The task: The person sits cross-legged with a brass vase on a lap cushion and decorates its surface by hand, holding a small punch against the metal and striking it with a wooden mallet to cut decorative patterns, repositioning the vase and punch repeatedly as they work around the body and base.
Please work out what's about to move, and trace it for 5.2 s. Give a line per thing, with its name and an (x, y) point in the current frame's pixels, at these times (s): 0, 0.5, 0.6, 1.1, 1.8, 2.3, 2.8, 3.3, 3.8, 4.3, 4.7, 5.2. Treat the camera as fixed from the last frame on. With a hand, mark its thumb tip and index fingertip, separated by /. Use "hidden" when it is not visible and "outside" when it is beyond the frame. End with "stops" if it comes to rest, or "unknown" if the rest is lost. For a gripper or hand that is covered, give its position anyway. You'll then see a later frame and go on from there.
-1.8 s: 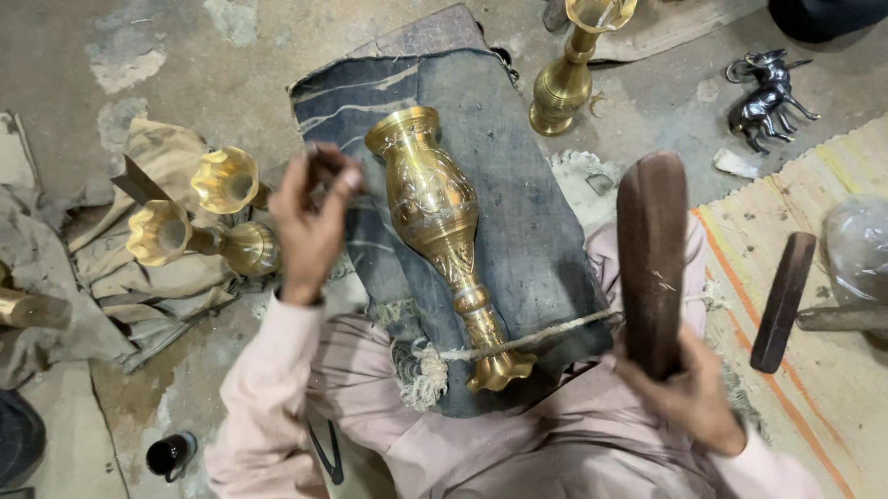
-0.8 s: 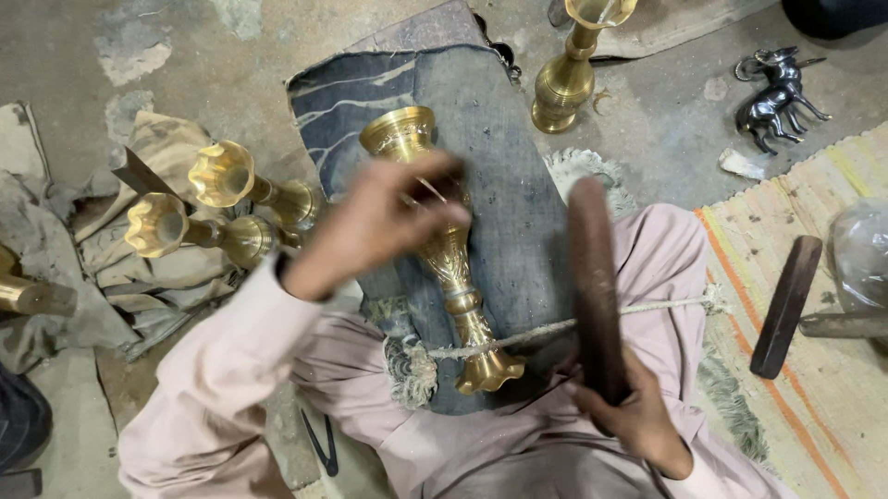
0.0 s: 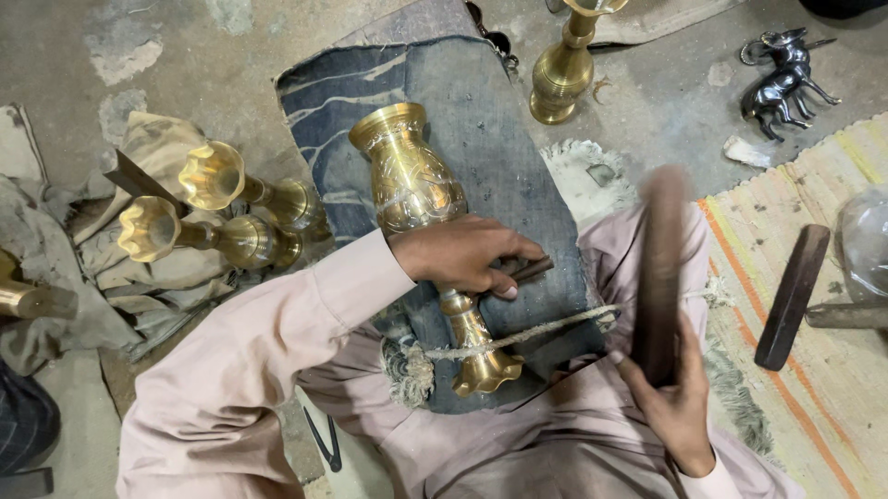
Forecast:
wide wooden mallet stick: (660, 277) (593, 301) (678, 275) (618, 300) (697, 256) (576, 284) (748, 243) (706, 251) (571, 295) (567, 308) (670, 294) (725, 273)
small metal punch: (524, 272) (523, 282) (525, 278) (524, 286) (519, 274) (513, 278) (513, 284) (512, 282) (510, 294) (509, 301) (508, 306) (503, 290)
left hand: (515, 299)/(543, 262) (513, 307)/(549, 273) (511, 308)/(544, 274) (505, 311)/(547, 277) (510, 302)/(536, 261) (510, 305)/(528, 269) (507, 303)/(528, 267) (505, 301)/(532, 267) (502, 313)/(529, 288) (497, 320)/(534, 293) (496, 319)/(525, 297) (496, 306)/(520, 277)
right hand: (619, 356)/(672, 306) (600, 363)/(643, 310) (617, 352)/(675, 305) (605, 353)/(643, 315) (644, 329)/(691, 293) (610, 335)/(626, 306) (638, 319)/(668, 292) (646, 320)/(687, 290) (611, 339)/(640, 301) (609, 342)/(640, 314) (628, 338)/(658, 315) (647, 326)/(699, 291)

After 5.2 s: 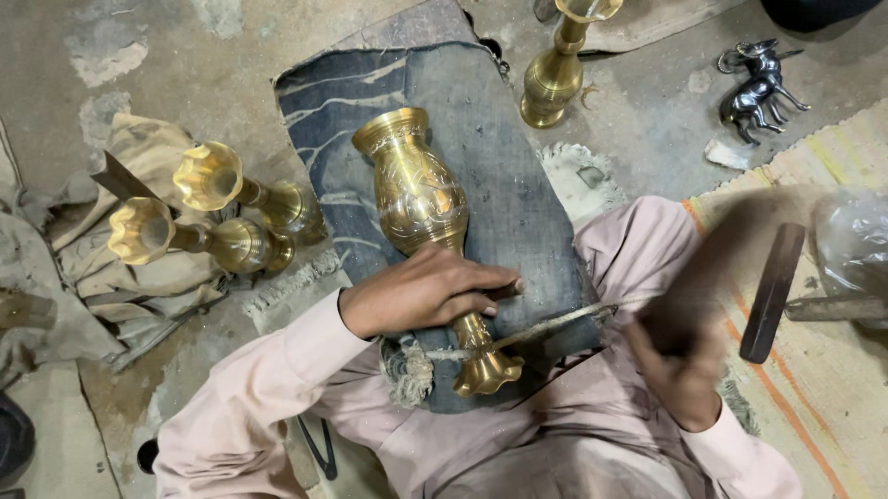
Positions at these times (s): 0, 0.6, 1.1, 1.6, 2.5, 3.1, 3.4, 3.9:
wide wooden mallet stick: (710, 270) (543, 284) (539, 292) (594, 282) (533, 235) (543, 245) (600, 243) (663, 254)
small metal punch: (499, 290) hidden hidden (421, 291) (496, 313) (491, 314) (438, 236) (505, 260)
left hand: (493, 306)/(515, 277) (489, 308)/(503, 280) (487, 312)/(493, 295) (442, 308)/(442, 282) (525, 321)/(511, 304) (518, 323)/(516, 298) (455, 267)/(451, 227) (499, 287)/(522, 241)
right hand: (637, 323)/(687, 288) (627, 319)/(632, 293) (627, 327)/(630, 290) (604, 342)/(628, 297) (522, 332)/(535, 279) (532, 346)/(539, 304) (582, 331)/(592, 312) (634, 322)/(659, 294)

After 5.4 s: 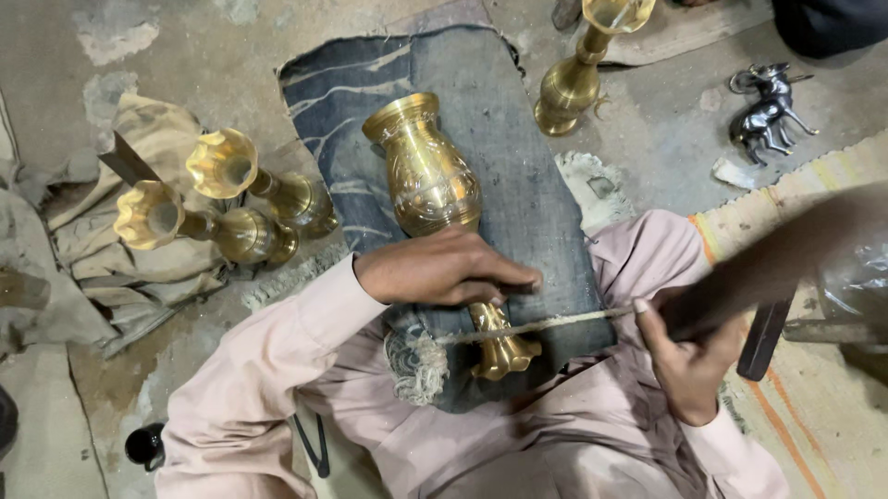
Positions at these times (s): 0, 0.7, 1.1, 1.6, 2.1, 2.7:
wide wooden mallet stick: (770, 261) (762, 274) (649, 266) (715, 247) (605, 275) (688, 251)
small metal punch: (513, 287) (511, 292) (509, 268) (507, 278) (488, 283) (322, 124)
left hand: (507, 306)/(546, 274) (500, 307)/(531, 280) (503, 290)/(523, 245) (503, 295)/(519, 266) (487, 301)/(495, 279) (358, 134)/(345, 101)
right hand: (647, 309)/(701, 286) (643, 316)/(669, 293) (670, 306)/(714, 263) (643, 290)/(662, 266) (640, 299)/(665, 251) (654, 317)/(687, 279)

